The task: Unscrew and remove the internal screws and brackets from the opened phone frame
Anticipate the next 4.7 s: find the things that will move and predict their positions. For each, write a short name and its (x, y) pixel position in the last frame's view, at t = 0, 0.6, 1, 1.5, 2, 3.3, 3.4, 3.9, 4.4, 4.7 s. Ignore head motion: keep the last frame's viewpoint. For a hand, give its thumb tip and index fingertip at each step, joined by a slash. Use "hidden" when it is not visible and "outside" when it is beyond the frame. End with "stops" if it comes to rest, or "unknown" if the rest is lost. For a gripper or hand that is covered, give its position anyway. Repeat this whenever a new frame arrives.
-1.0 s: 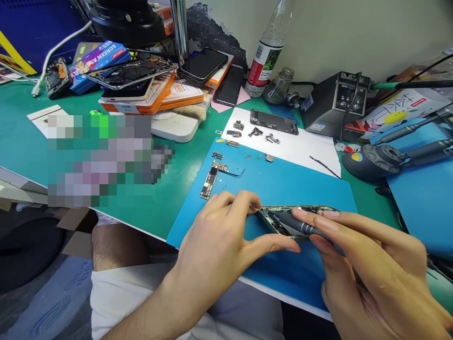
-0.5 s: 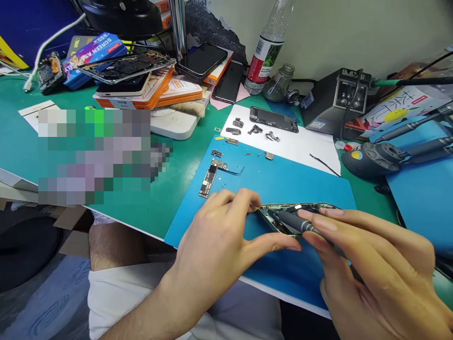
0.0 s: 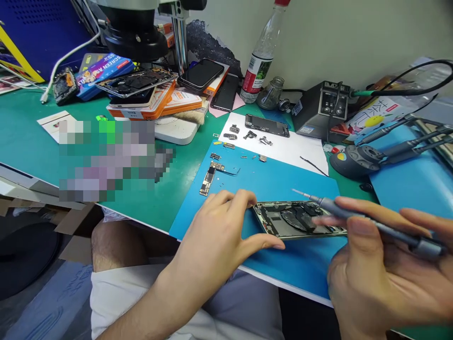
opened phone frame: (300, 219) (290, 227) (285, 227) (296, 234) (296, 234) (296, 234) (296, 234) (296, 234) (296, 234) (293, 227)
gray precision screwdriver: (368, 222) (310, 191) (289, 184) (313, 205) (321, 212) (319, 212) (318, 212) (316, 212) (315, 212) (348, 207)
left hand: (284, 245)/(256, 205) (260, 241)/(258, 223) (270, 249)/(262, 217) (290, 215)/(283, 197) (287, 212)/(286, 211) (281, 211)/(300, 208) (280, 211)/(300, 209) (282, 215)/(300, 210) (281, 216)/(298, 213) (274, 247)/(268, 202)
right hand: (291, 227)/(302, 195) (308, 190)/(302, 182) (289, 184)/(280, 178) (334, 197)/(335, 177) (322, 210)/(341, 185) (323, 209)/(335, 186) (323, 210)/(334, 187) (321, 208)/(330, 186) (324, 207)/(324, 186) (359, 202)/(370, 181)

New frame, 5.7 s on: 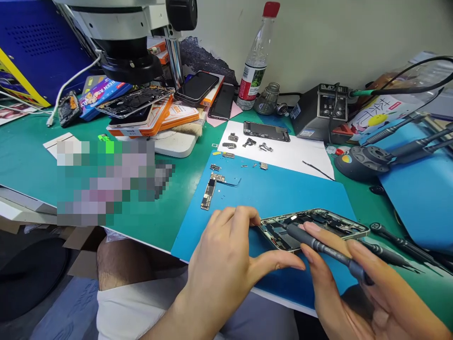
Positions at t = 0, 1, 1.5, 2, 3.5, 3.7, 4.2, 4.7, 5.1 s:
opened phone frame: (311, 229) (309, 226) (305, 228) (309, 226) (293, 235) (307, 241) (286, 236) (283, 235) (286, 241)
gray precision screwdriver: (319, 246) hidden hidden (305, 239) (315, 240) outside (405, 240) (374, 231) (377, 233)
left hand: (307, 263)/(258, 224) (304, 257)/(258, 223) (304, 257)/(258, 223) (304, 257)/(259, 224) (296, 266)/(264, 231) (283, 268)/(274, 238) (257, 255)/(270, 226) (248, 252)/(266, 227) (213, 195)/(205, 184)

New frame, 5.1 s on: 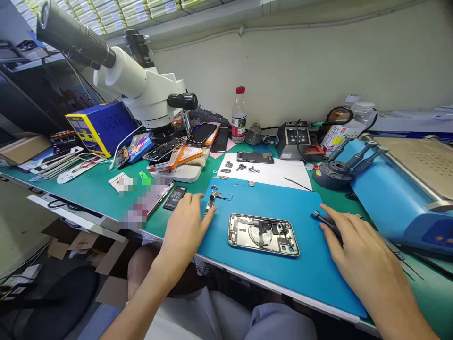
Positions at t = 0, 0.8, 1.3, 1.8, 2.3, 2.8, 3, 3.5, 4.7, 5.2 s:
phone logic board with flex cable: (211, 201) (250, 209) (264, 227) (266, 227) stops
left hand: (210, 205)/(205, 199) (239, 215)/(242, 211) (256, 226)/(260, 223) (260, 225)/(263, 222) stops
right hand: (321, 224)/(320, 206) (315, 228)/(310, 209) (292, 225)/(282, 219) (288, 225)/(282, 227) (288, 230)/(282, 231) (287, 229)/(282, 231) (286, 230)/(282, 232) (286, 229)/(285, 232) (285, 226)/(282, 226) (293, 221)/(285, 216)

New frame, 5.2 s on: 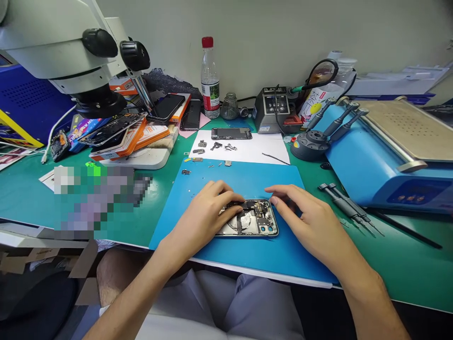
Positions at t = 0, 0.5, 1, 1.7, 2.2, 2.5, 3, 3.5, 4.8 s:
phone logic board with flex cable: (248, 205) (249, 206) (249, 205) (247, 202) (248, 202) (248, 203) (249, 205) (250, 204) (237, 202)
left hand: (240, 206)/(245, 201) (239, 206)/(244, 201) (239, 205)/(244, 201) (243, 203)/(244, 197) (243, 206)/(245, 198) (244, 206)/(243, 198) (241, 206)/(245, 200) (242, 207)/(246, 200) (221, 210)/(229, 205)
right hand: (273, 197)/(265, 192) (269, 202)/(266, 205) (270, 202)/(267, 207) (267, 202)/(265, 202) (267, 203)/(267, 200) (267, 204)/(266, 202) (270, 202)/(266, 204) (271, 201)/(266, 202) (248, 203)/(244, 199)

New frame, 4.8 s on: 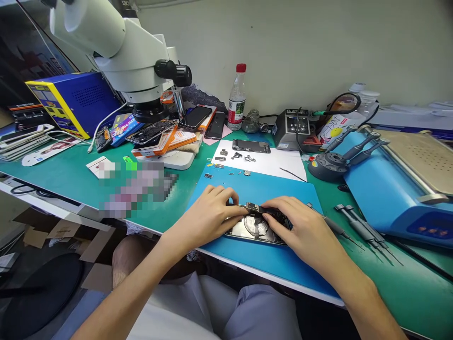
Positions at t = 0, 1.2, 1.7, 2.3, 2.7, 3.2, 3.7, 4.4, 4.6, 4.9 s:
phone logic board with flex cable: (258, 210) (258, 212) (266, 216) stops
left hand: (241, 215)/(248, 212) (240, 215)/(244, 212) (259, 224)/(264, 216) (260, 222)/(264, 217) (266, 226)/(271, 223) (272, 242)/(274, 238) (272, 242)/(274, 238) (263, 222)/(264, 214) (264, 224)/(262, 214) (262, 229)/(262, 213)
right hand: (267, 213)/(262, 209) (268, 213)/(262, 213) (300, 218)/(292, 204) (305, 224)/(297, 216) (292, 241)/(288, 233) (287, 241)/(284, 235) (289, 238)/(282, 237) (302, 223)/(291, 218) (301, 224)/(290, 218) (290, 231)/(281, 219)

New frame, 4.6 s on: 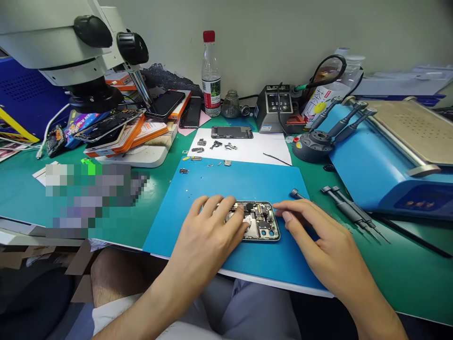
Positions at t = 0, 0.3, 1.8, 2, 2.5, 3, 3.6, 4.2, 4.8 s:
gray precision screwdriver: (300, 197) (300, 197) (338, 207) (336, 207) (321, 186) (304, 170) (204, 163) (226, 160) (262, 202)
left hand: (244, 218)/(244, 207) (243, 225)/(243, 205) (250, 239)/(243, 209) (251, 240)/(242, 210) (253, 238)/(242, 209) (254, 235)/(241, 207) (251, 226)/(239, 208) (241, 214)/(240, 210) (239, 218)/(243, 205)
right hand: (285, 213)/(274, 208) (274, 223)/(263, 210) (322, 207)/(319, 198) (324, 206)/(320, 198) (309, 188)/(342, 167) (290, 173)/(313, 146) (200, 160)/(207, 147) (222, 155)/(233, 137) (261, 193)/(278, 173)

